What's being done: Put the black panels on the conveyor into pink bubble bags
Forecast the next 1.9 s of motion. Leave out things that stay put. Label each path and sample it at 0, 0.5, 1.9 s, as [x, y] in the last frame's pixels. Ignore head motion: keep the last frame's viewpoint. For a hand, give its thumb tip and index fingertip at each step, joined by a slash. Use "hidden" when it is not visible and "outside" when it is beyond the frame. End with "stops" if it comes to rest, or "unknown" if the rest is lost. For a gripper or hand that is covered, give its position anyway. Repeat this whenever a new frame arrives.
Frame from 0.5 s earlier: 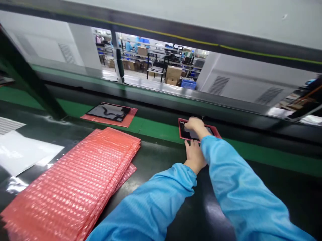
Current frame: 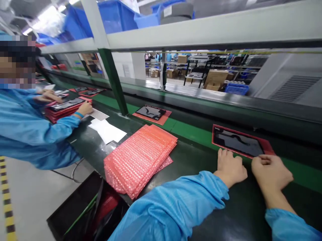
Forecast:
pink bubble bag: [143, 155] [143, 155] [228, 157]
right hand: [259, 160]/[258, 153] [203, 149]/[201, 146] [258, 160]/[258, 159]

